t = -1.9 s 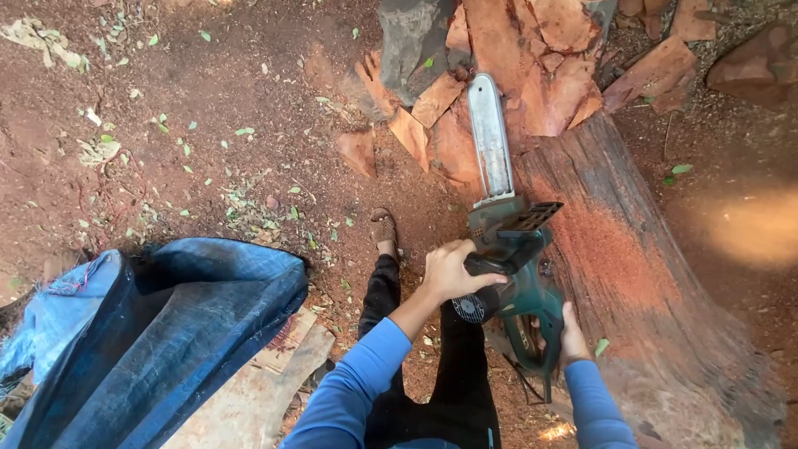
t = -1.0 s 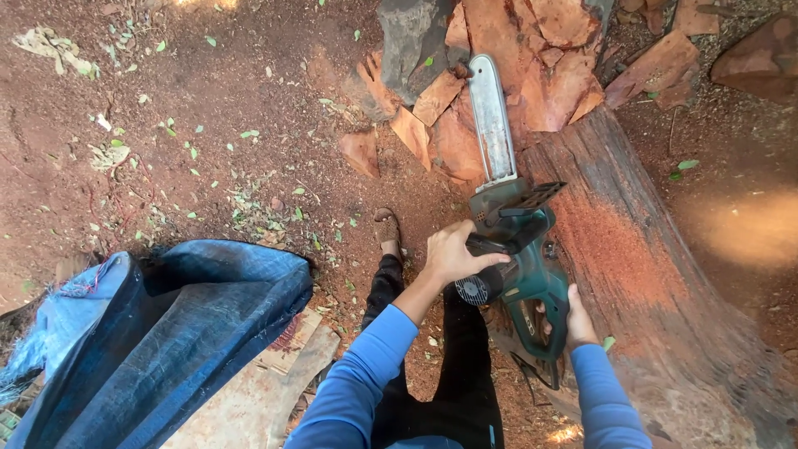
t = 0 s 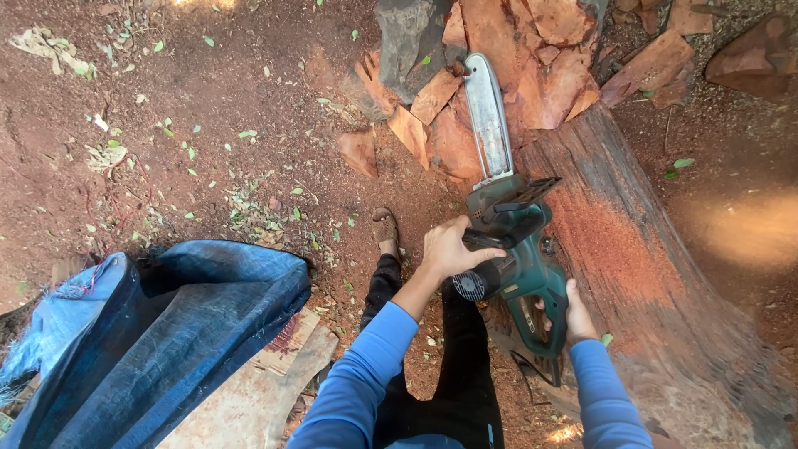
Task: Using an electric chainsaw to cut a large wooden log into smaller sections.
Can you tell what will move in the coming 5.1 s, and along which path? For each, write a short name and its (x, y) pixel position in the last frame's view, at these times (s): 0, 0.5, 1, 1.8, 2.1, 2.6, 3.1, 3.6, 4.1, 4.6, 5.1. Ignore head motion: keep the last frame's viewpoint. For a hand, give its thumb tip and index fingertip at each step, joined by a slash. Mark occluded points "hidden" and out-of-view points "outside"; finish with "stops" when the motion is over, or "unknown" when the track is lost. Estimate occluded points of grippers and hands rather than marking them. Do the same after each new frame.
left hand: (500, 256)/(468, 236) (500, 252)/(468, 232) (500, 249)/(468, 230) (495, 250)/(462, 232) (495, 250)/(464, 231) (496, 250)/(466, 231) (496, 248)/(464, 233) (504, 257)/(472, 237) (483, 257)/(456, 240) (478, 257)/(453, 240) (477, 255)/(450, 237)
right hand: (565, 277)/(541, 295) (560, 274)/(547, 291) (557, 270)/(546, 285) (553, 270)/(546, 281) (556, 272)/(547, 286) (562, 270)/(551, 286) (563, 269)/(552, 285) (559, 279)/(545, 294) (537, 281)/(522, 296) (540, 279)/(533, 294) (537, 273)/(528, 289)

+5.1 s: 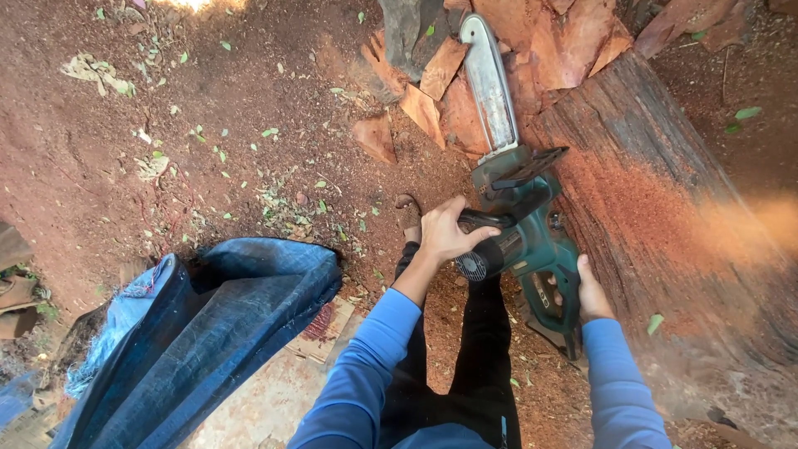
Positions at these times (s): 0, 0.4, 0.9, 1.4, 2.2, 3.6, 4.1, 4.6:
green electric chainsaw: (517, 190) (517, 191) (514, 192) (514, 195) (513, 203) (503, 214) (505, 214) (505, 201)
left hand: (494, 234)/(466, 217) (492, 235)/(462, 218) (487, 231)/(465, 216) (486, 237)/(461, 221) (489, 245)/(464, 229) (477, 252)/(452, 236) (477, 253)/(453, 237) (480, 238)/(455, 222)
right hand: (564, 250)/(558, 268) (562, 250)/(556, 270) (580, 253)/(548, 282) (577, 254)/(549, 279) (563, 258)/(546, 279) (567, 269)/(537, 285) (561, 269)/(542, 281) (572, 255)/(541, 272)

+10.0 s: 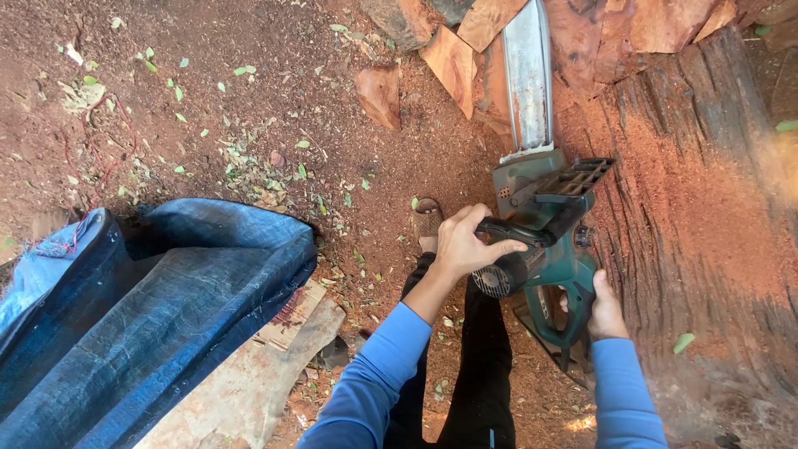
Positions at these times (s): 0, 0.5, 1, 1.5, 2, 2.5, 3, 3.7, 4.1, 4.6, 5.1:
green electric chainsaw: (541, 201) (539, 207) (559, 216) (595, 230) (564, 218) (545, 202) (541, 201) (526, 211) (531, 202) (528, 205) (526, 211)
left hand: (522, 246)/(489, 224) (521, 253)/(488, 230) (542, 269)/(504, 237) (517, 303)/(489, 253) (542, 283)/(502, 240) (539, 251)/(498, 224) (528, 249)/(491, 226) (511, 258)/(477, 235) (515, 248)/(478, 225) (511, 251)/(477, 229) (509, 256)/(475, 233)
right hand: (600, 268)/(575, 278) (586, 274)/(571, 279) (604, 297)/(579, 288) (640, 351)/(635, 375) (617, 307)/(570, 307) (600, 280)/(566, 288) (577, 271)/(561, 272) (564, 275)/(561, 283) (576, 265)/(570, 271) (577, 274)/(569, 276) (563, 269)/(561, 274)

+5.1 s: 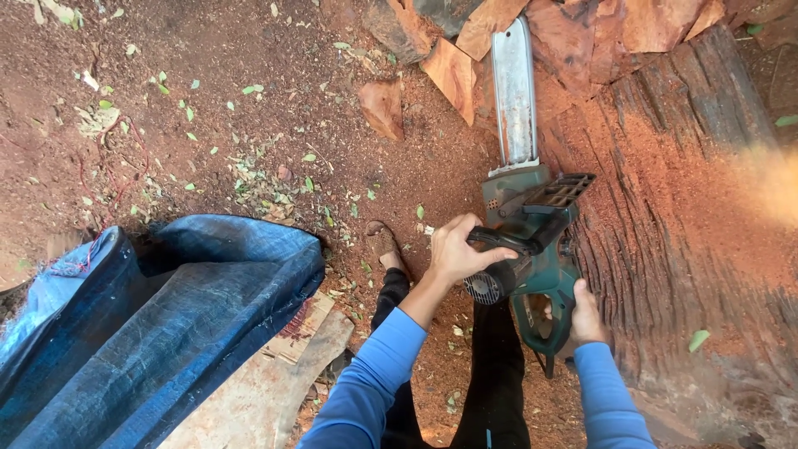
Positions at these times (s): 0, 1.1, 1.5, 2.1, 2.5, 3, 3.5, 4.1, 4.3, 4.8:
green electric chainsaw: (527, 212) (532, 191) (531, 194) (528, 201) (530, 186) (527, 190) (525, 191) (527, 175) (527, 179) (528, 186)
left hand: (513, 255)/(478, 235) (516, 227)/(480, 210) (514, 234)/(478, 217) (511, 241)/(476, 223) (514, 222)/(479, 206) (509, 226)/(475, 211) (507, 229)/(473, 215) (508, 209)/(473, 194) (509, 213)/(472, 199) (510, 221)/(475, 207)
right hand: (568, 270)/(567, 276) (583, 250)/(570, 261) (585, 258)/(575, 265) (576, 267)/(565, 274) (584, 252)/(570, 258) (580, 252)/(567, 258) (582, 258)/(571, 265) (585, 240)/(569, 248) (584, 243)/(567, 250) (575, 249)/(561, 261)

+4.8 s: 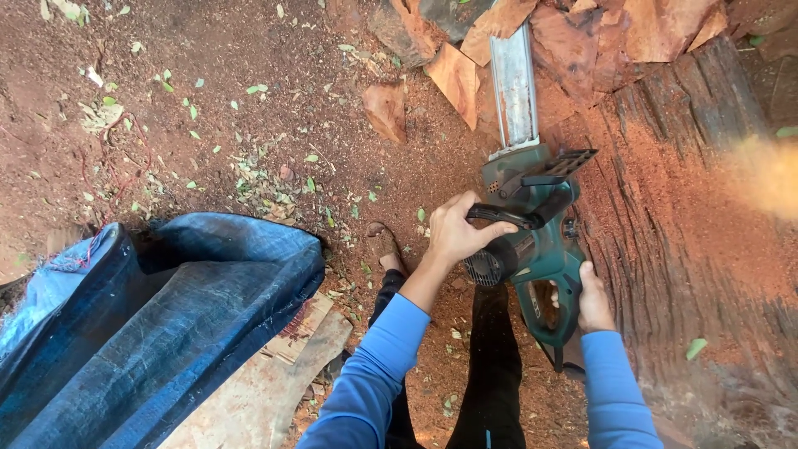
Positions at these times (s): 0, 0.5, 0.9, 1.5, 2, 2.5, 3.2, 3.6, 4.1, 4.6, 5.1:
green electric chainsaw: (530, 193) (523, 205) (526, 204) (532, 196) (532, 194) (529, 197) (512, 224) (533, 198) (555, 171) (548, 170) (552, 142)
left hand: (512, 228)/(478, 212) (505, 242)/(471, 227) (512, 239)/(478, 223) (516, 230)/(481, 217) (515, 228)/(481, 217) (513, 231)/(479, 220) (478, 254)/(454, 245) (505, 230)/(469, 219) (540, 197)/(494, 181) (540, 186)/(500, 174) (537, 157)/(498, 147)
right hand: (576, 257)/(562, 268) (580, 271)/(569, 280) (578, 262)/(567, 274) (591, 258)/(579, 270) (592, 259)/(579, 272) (590, 259)/(575, 272) (574, 290)/(559, 295) (595, 281)/(552, 287) (597, 260)/(576, 263) (601, 259)/(583, 262) (597, 235)/(567, 246)

